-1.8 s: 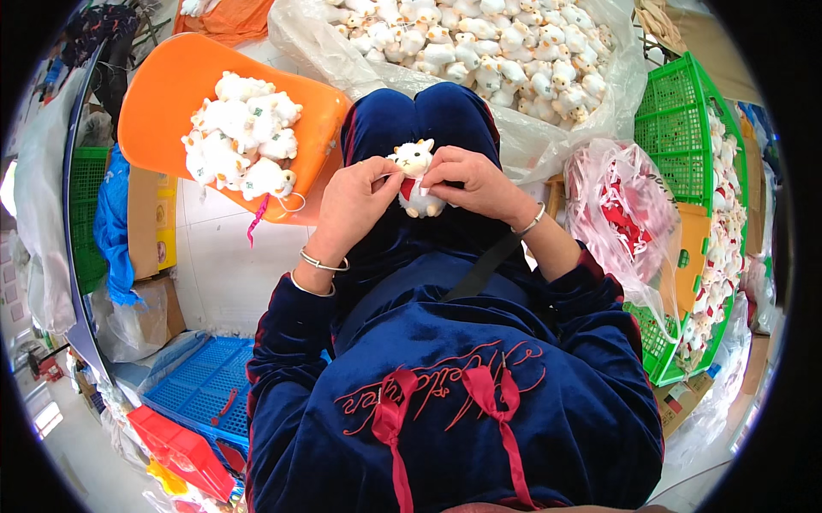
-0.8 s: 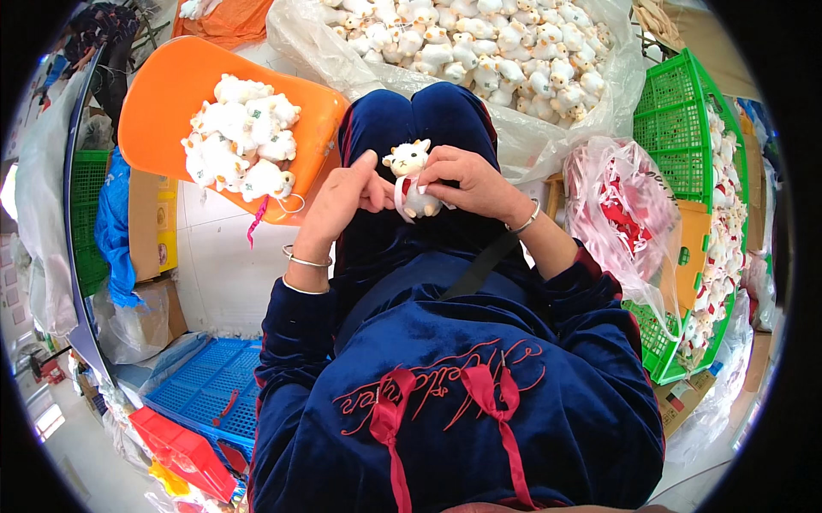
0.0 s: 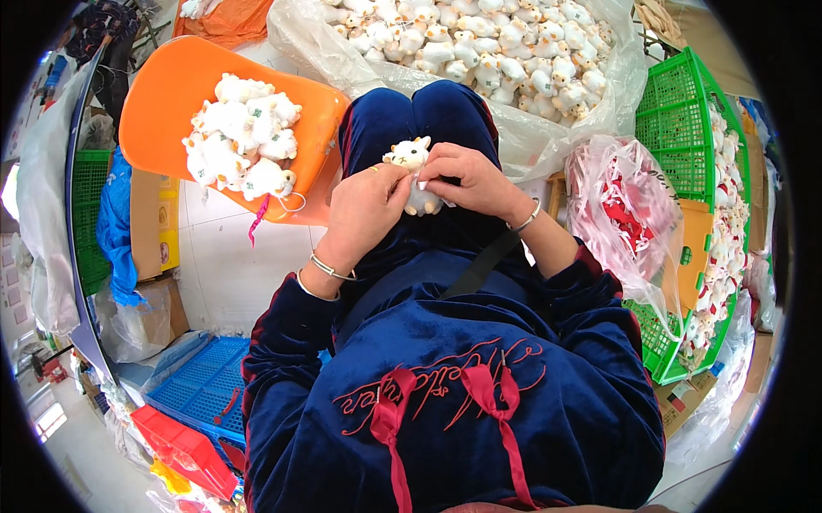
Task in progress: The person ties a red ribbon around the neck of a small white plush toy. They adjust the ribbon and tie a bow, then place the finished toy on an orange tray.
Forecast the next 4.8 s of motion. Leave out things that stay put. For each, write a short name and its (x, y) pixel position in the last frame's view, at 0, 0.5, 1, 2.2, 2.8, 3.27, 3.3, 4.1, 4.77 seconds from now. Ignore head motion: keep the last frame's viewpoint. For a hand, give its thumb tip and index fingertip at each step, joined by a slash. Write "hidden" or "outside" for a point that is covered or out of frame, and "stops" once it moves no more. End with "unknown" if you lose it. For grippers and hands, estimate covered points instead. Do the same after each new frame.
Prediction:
left hand: (411, 181)/(402, 175) (415, 188)/(422, 180) (412, 180)/(412, 177) (411, 188)/(415, 182) (415, 185)/(419, 180) (415, 183)/(415, 169) (416, 183)/(416, 170) (415, 178)/(410, 177) (417, 182)/(413, 180)

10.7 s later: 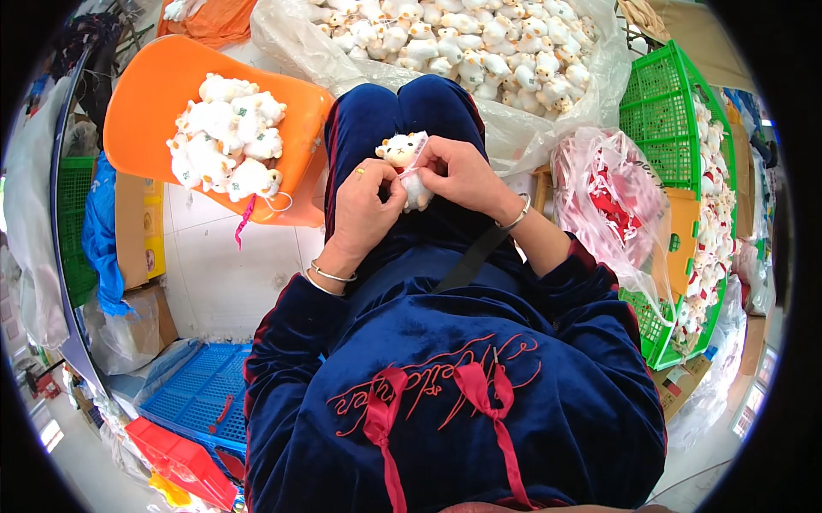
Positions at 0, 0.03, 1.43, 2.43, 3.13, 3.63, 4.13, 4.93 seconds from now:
left hand: (398, 181)/(394, 177) (396, 181)/(392, 177) (404, 180)/(398, 174) (398, 181)/(394, 173) (391, 163)/(393, 177) (400, 177)/(393, 175) (416, 174)/(400, 170) (405, 185)/(399, 174)
right hand: (419, 174)/(421, 170) (420, 174)/(422, 169) (420, 169)/(427, 171) (425, 171)/(424, 166) (420, 165)/(424, 170) (429, 163)/(431, 176) (425, 192)/(432, 199) (443, 163)/(434, 147)

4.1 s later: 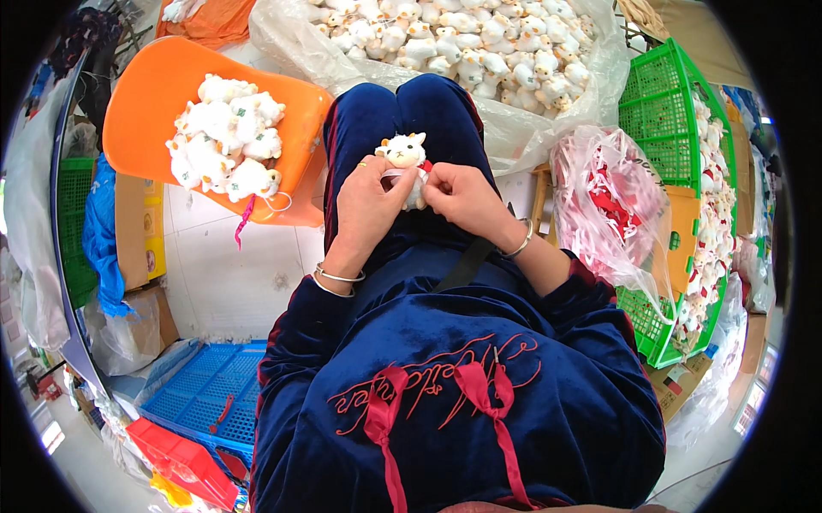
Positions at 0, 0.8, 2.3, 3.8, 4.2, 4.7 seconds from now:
left hand: (415, 173)/(399, 169) (404, 184)/(398, 173) (392, 172)/(396, 182) (352, 177)/(356, 188) (396, 174)/(395, 169) (410, 175)/(399, 164)
right hand: (424, 191)/(431, 198) (442, 162)/(433, 146) (420, 155)/(424, 159) (466, 138)/(463, 143) (430, 154)/(428, 157) (426, 169)/(429, 166)

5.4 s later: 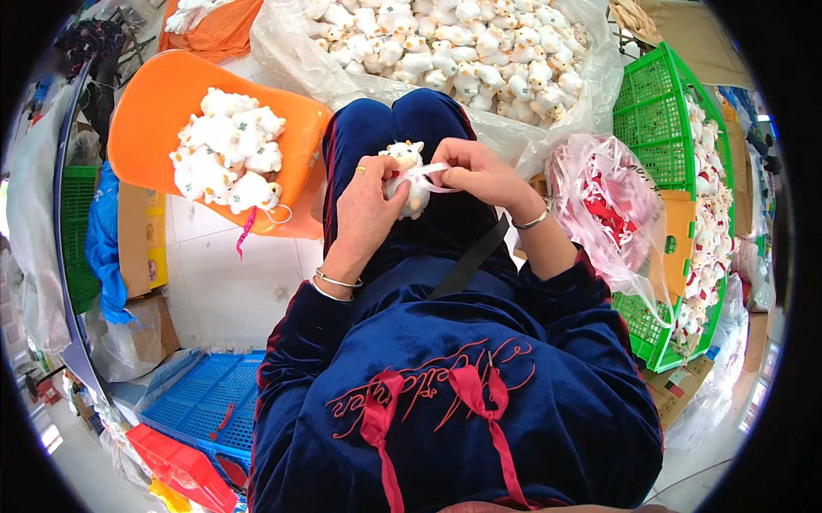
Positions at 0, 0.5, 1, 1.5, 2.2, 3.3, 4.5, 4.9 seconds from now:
red and pale pink ribbon: (417, 174) (406, 188) (407, 189) (394, 206) (408, 182) (408, 172) (410, 174) (403, 175)
left hand: (405, 184)/(393, 169) (411, 187)/(407, 172) (407, 191)/(401, 185) (407, 196)/(404, 189) (406, 197)/(403, 190) (393, 207)/(386, 207) (408, 184)/(399, 165) (397, 175)/(396, 167)
right hand: (438, 178)/(436, 179) (389, 177)/(397, 197) (405, 173)/(413, 169) (409, 178)/(421, 176) (407, 162)/(404, 163) (419, 160)/(428, 180) (424, 153)/(428, 174) (412, 184)/(407, 180)

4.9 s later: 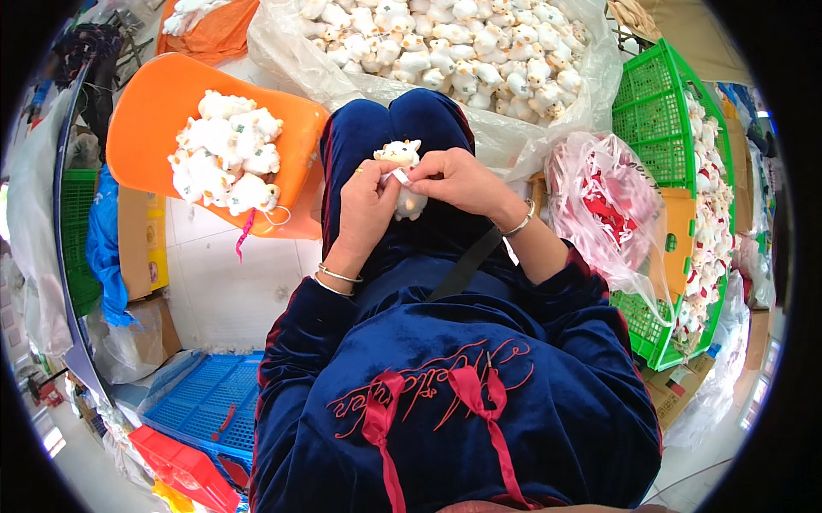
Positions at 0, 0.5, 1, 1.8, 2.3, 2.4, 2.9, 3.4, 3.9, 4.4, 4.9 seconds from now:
left hand: (395, 176)/(394, 167) (396, 178)/(397, 173) (401, 184)/(399, 179) (403, 184)/(395, 176) (402, 180)/(393, 175) (402, 180)/(393, 175) (401, 183)/(390, 174) (386, 192)/(378, 193) (402, 201)/(398, 206) (397, 187)/(401, 185) (403, 189)/(402, 188)
right hand: (409, 185)/(404, 181) (396, 169)/(403, 162) (415, 188)/(416, 181) (412, 181)/(417, 176) (411, 177)/(411, 176) (411, 175)/(410, 173) (427, 155)/(430, 152) (410, 161)/(417, 162) (401, 192)/(407, 182) (402, 190)/(406, 181) (408, 182)/(409, 176)

